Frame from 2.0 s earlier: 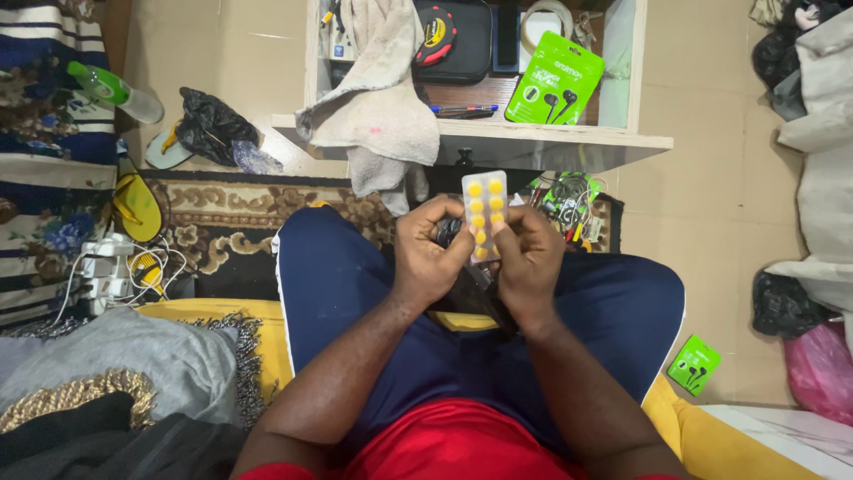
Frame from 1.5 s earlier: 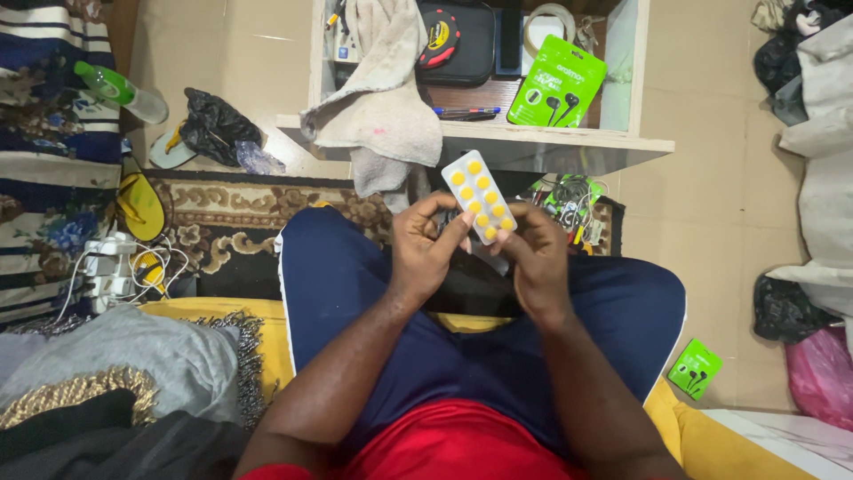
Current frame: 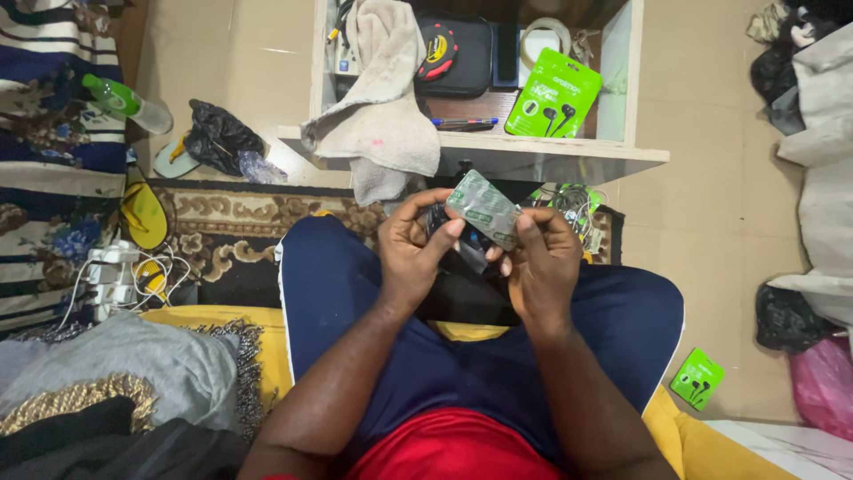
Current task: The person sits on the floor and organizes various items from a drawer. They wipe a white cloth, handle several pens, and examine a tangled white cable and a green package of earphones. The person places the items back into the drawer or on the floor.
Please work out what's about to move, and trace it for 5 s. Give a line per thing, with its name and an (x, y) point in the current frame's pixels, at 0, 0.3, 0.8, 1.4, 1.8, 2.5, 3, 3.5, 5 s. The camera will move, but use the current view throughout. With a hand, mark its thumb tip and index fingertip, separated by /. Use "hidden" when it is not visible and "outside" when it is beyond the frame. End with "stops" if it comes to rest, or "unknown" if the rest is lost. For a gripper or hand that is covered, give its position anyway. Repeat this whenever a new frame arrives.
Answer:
blister pack of yellow pills: (484, 209) (475, 220) (476, 225) hidden hidden hidden hidden hidden hidden
small black bundle: (436, 221) (427, 227) (420, 219) (411, 209) (439, 230) (456, 241) (461, 246) (452, 249) hidden
left hand: (458, 224)/(450, 196) (458, 220)/(450, 210) (440, 209)/(449, 220) (420, 223)/(422, 162) (426, 229)/(432, 242) (466, 251)/(472, 241) (467, 257)/(472, 245) (459, 257)/(465, 246) (492, 269)/(479, 239)
right hand: (527, 219)/(518, 221) (519, 226)/(516, 225) (515, 229)/(511, 234) (488, 240)/(494, 233) (610, 209)/(615, 221) (535, 241)/(553, 231) (539, 239)/(553, 230) (552, 238)/(564, 232) (619, 210)/(613, 211)

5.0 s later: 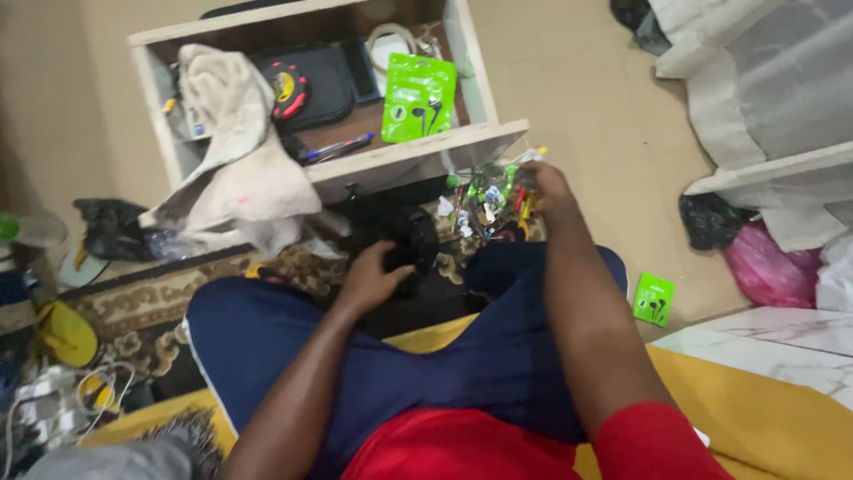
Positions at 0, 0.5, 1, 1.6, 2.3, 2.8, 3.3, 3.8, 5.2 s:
off-white cloth: (240, 160) (240, 160) (240, 160) (224, 159) (358, 250) (386, 262) (413, 243) (445, 258) (415, 281)
pair of red and yellow pens: (525, 203) (506, 204) (500, 207) (253, 208) (243, 192) (300, 206) (351, 218) (398, 229) (401, 246)
left hand: (411, 267)/(391, 242) (503, 196)/(494, 202) (480, 202)/(466, 210) (254, 234)/(274, 223) (257, 229)/(271, 222) (406, 298)/(402, 268) (405, 294)/(405, 285) (391, 272)/(399, 273) (391, 287)/(376, 233)
right hand: (521, 162)/(517, 165) (533, 170)/(520, 173) (542, 172)/(551, 162) (312, 225)/(310, 191) (392, 258)/(392, 213) (458, 242)/(429, 229) (433, 241)/(444, 200) (476, 195)/(457, 190) (410, 268)/(400, 249)

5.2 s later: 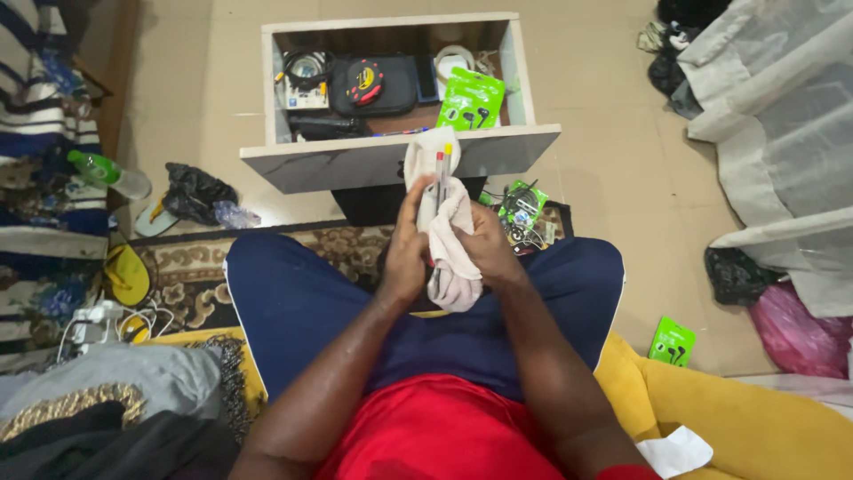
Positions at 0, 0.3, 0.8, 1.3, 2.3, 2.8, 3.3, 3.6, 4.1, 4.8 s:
off-white cloth: (446, 224) (439, 254) (431, 257) (440, 254) (433, 261) (417, 269) (413, 279) (411, 280) (377, 254) (290, 140)
pair of red and yellow pens: (441, 193) (413, 190) (390, 178) (392, 186) (401, 189) (363, 78) (398, 150) (399, 161) (376, 149) (376, 149)
left hand: (427, 225)/(423, 180) (423, 192)/(450, 196) (380, 168)/(398, 170) (377, 162)/(393, 174) (396, 171)/(411, 186) (370, 80)/(372, 86) (397, 160)/(399, 154) (391, 163)/(401, 156) (356, 238)/(344, 194) (284, 131)/(222, 92)
right hand: (443, 224)/(437, 210) (434, 234)/(427, 228) (439, 224)/(443, 198) (451, 218)/(445, 208) (429, 243)/(440, 214) (418, 234)/(413, 225) (402, 257)/(399, 247) (400, 254)/(396, 246) (381, 222)/(375, 204) (487, 196)/(493, 189)

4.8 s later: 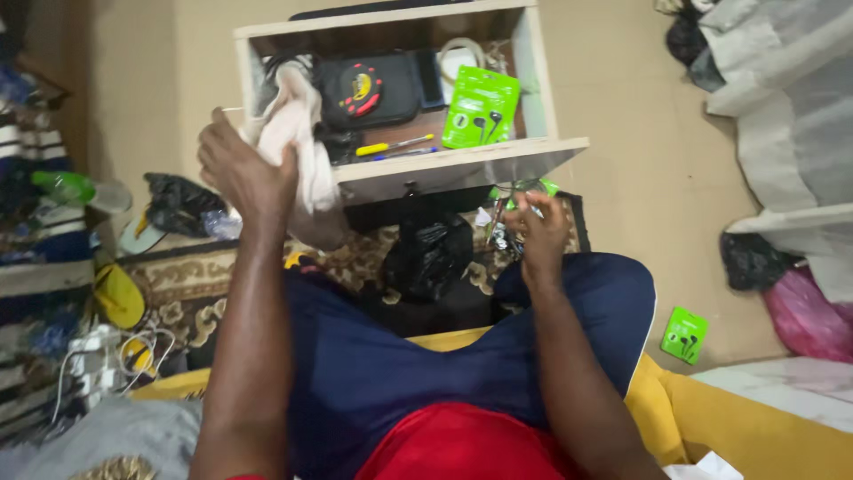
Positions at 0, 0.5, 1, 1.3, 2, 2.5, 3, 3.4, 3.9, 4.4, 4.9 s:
bunch of pens with red pencil: hidden hidden hidden hidden hidden hidden hidden hidden (586, 210) (499, 255) (446, 228)
left hand: (289, 144)/(212, 105) (493, 281)/(504, 268) (474, 271)/(483, 256) (474, 255)/(480, 241) (477, 260)/(486, 246) (475, 275)/(482, 263) (473, 280)/(479, 269) (472, 276)/(480, 261) (470, 277)/(479, 265) (472, 264)/(481, 256) (438, 257)/(446, 260)
right hand: (521, 204)/(528, 196) (477, 259)/(486, 254) (502, 265)/(512, 258) (527, 244)/(529, 244) (554, 220)/(554, 221) (493, 224)/(498, 227) (477, 231)/(481, 233) (496, 222)/(499, 224) (575, 195)/(573, 189) (497, 235)/(485, 233) (485, 231)/(475, 227)

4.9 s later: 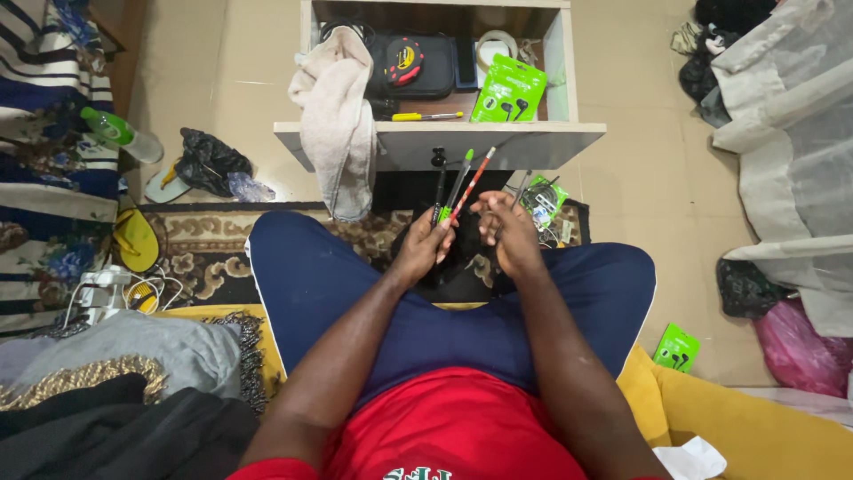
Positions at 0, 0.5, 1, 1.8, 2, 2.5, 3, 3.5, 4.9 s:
off-white cloth: (336, 117) (336, 117) (336, 117) (336, 117) (336, 117) (336, 117) (336, 117) (336, 117) (501, 226)
bunch of pens with red pencil: (457, 195) (459, 180) (491, 186) (459, 172) (437, 159) (428, 162) (448, 178) (395, 157) (473, 200)
left hand: (447, 221)/(454, 226) (447, 209)/(455, 212) (463, 225)/(477, 226) (441, 197)/(449, 207) (418, 184)/(438, 198) (427, 181)/(441, 193) (462, 202)/(466, 194) (403, 189)/(417, 182) (448, 224)/(448, 221)
right hand: (493, 200)/(484, 197) (501, 187)/(497, 179) (476, 187)/(476, 174) (534, 152)/(500, 148) (529, 160)/(502, 147) (517, 181)/(502, 170) (487, 190)/(492, 179) (424, 98)/(423, 102) (515, 163)/(510, 164)

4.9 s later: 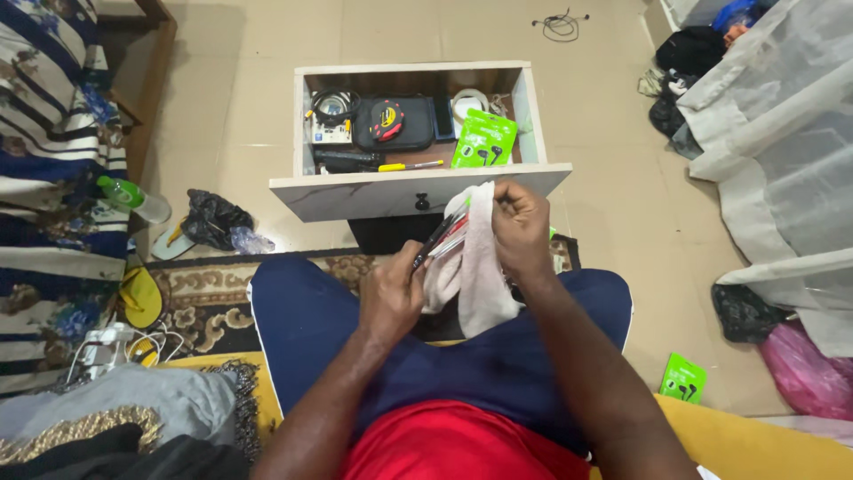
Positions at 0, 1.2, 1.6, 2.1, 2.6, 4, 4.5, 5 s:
off-white cloth: (472, 260) (464, 264) (467, 248) (467, 268) (475, 281) (457, 269) (463, 255) (457, 252)
bunch of pens with red pencil: (444, 237) (446, 236) (442, 232) (449, 246) (451, 256) (440, 249) (435, 244) (438, 239)
left hand: (422, 261)/(422, 258) (429, 261)/(423, 261) (424, 261)/(420, 260) (429, 272)/(424, 267) (446, 288)/(456, 276) (425, 269)/(424, 263) (427, 264)/(419, 264) (430, 263)/(420, 265)
right hand: (481, 201)/(476, 203) (492, 201)/(480, 199) (501, 185)/(486, 189) (504, 221)/(493, 215) (502, 219)/(494, 214) (490, 214)/(486, 215) (517, 200)/(498, 197) (504, 196)/(496, 197)

